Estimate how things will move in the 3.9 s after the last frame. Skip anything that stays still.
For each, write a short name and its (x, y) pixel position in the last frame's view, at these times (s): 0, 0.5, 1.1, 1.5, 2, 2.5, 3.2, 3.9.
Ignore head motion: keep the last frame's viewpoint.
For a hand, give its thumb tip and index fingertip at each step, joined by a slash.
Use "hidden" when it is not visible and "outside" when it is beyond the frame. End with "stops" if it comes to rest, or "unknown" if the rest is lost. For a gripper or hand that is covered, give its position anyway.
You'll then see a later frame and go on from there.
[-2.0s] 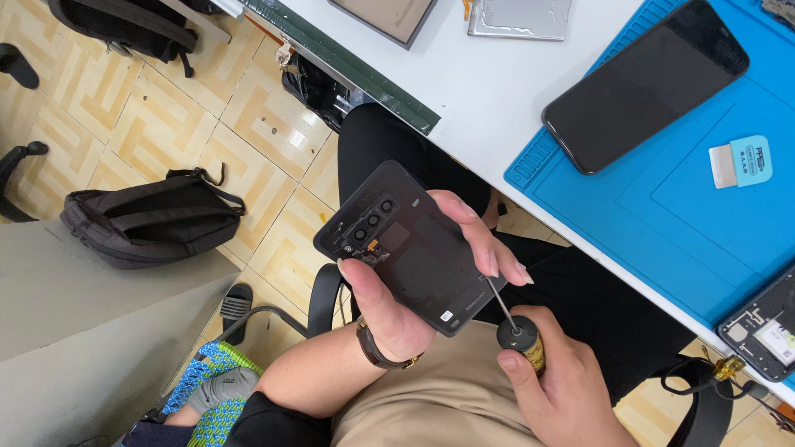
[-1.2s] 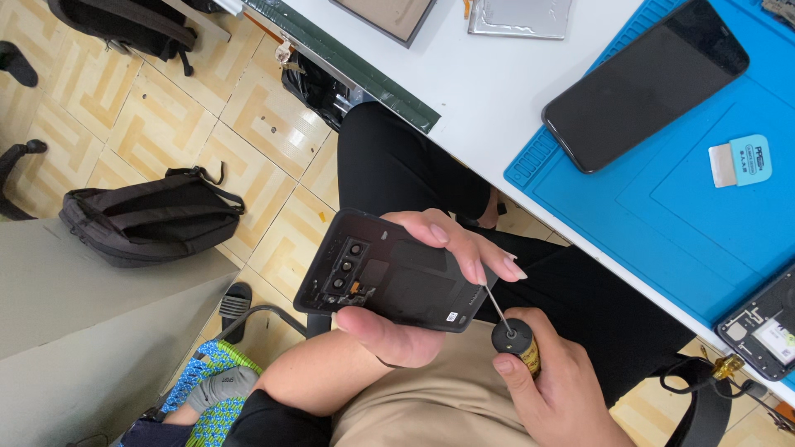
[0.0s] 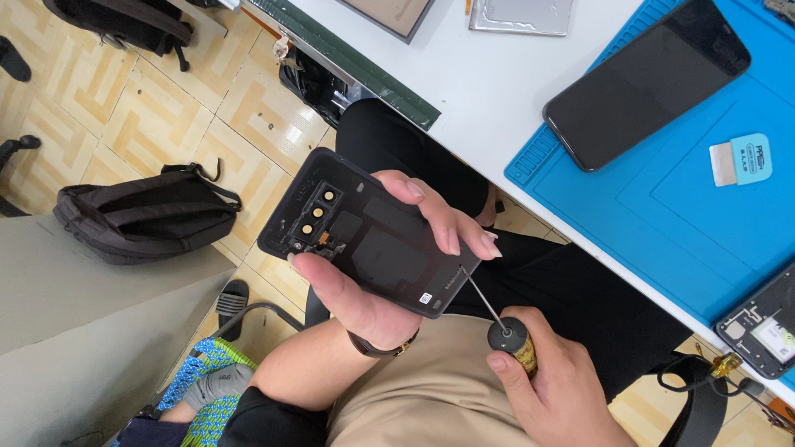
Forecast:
left hand: (302, 274)/(417, 211) (308, 273)/(423, 214) (307, 275)/(419, 214) (313, 273)/(423, 211) (306, 276)/(419, 213) (307, 280)/(416, 215) (312, 274)/(420, 214) (308, 290)/(404, 222)

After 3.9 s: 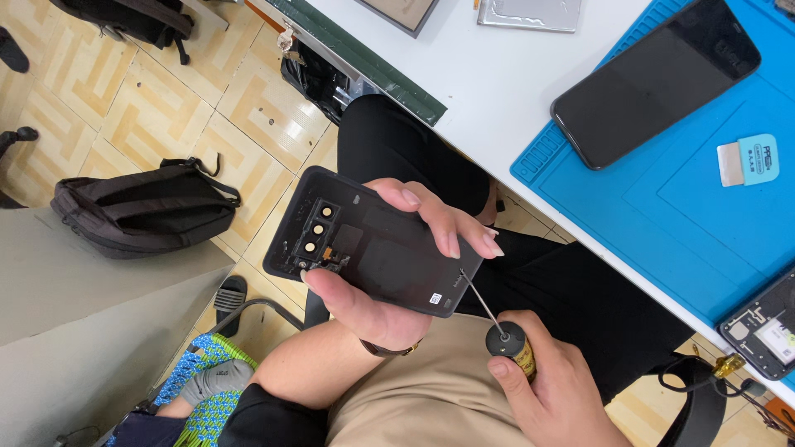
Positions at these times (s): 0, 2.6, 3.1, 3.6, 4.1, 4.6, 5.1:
black phone back cover: (371, 242) (692, 215) stops
black and yellow rotary tool: (509, 344) hidden (568, 299) (685, 297) (655, 309) (649, 305) (648, 310)
curled white receipt: hidden outside outside (511, 222) outside outside outside
left hand: (313, 286)/(411, 218) outside (421, 100)/(383, 111) (396, 261)/(378, 243) outside outside outside

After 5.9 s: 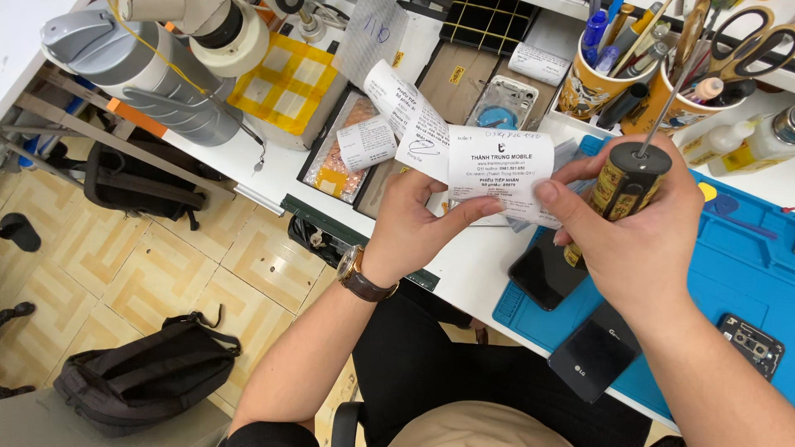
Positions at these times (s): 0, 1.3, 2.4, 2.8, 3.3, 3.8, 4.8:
black and yellow rotary tool: (621, 192) (774, 208) (678, 237) (560, 433) (489, 415) stops
curled white receipt: (501, 171) (619, 202) (523, 241) (452, 225) (433, 218) (408, 202) (393, 198)
curled white receipt: (406, 114) (442, 89) stops
left hand: (495, 209)/(486, 176) (572, 234)/(550, 190) (492, 259)/(475, 265) (426, 243)/(418, 259) (414, 236)/(405, 253) (395, 213)/(390, 222) (380, 216)/(371, 213)
right hand: (545, 189)/(602, 174) (681, 191)/(737, 179) (598, 232)/(636, 217) outside (471, 435)/(482, 417) stops

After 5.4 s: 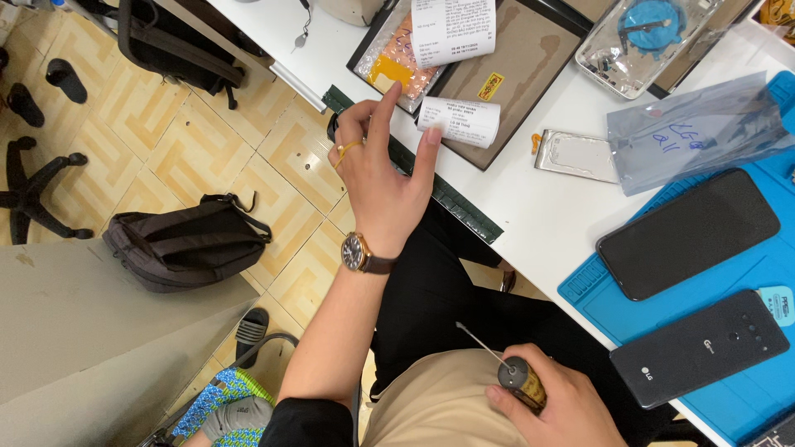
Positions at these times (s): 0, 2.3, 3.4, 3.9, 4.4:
black and yellow rotary tool: (522, 380) hidden outside outside hidden
left hand: (435, 136)/(399, 93) (112, 279)/(181, 244) (458, 445)/(434, 421) unknown

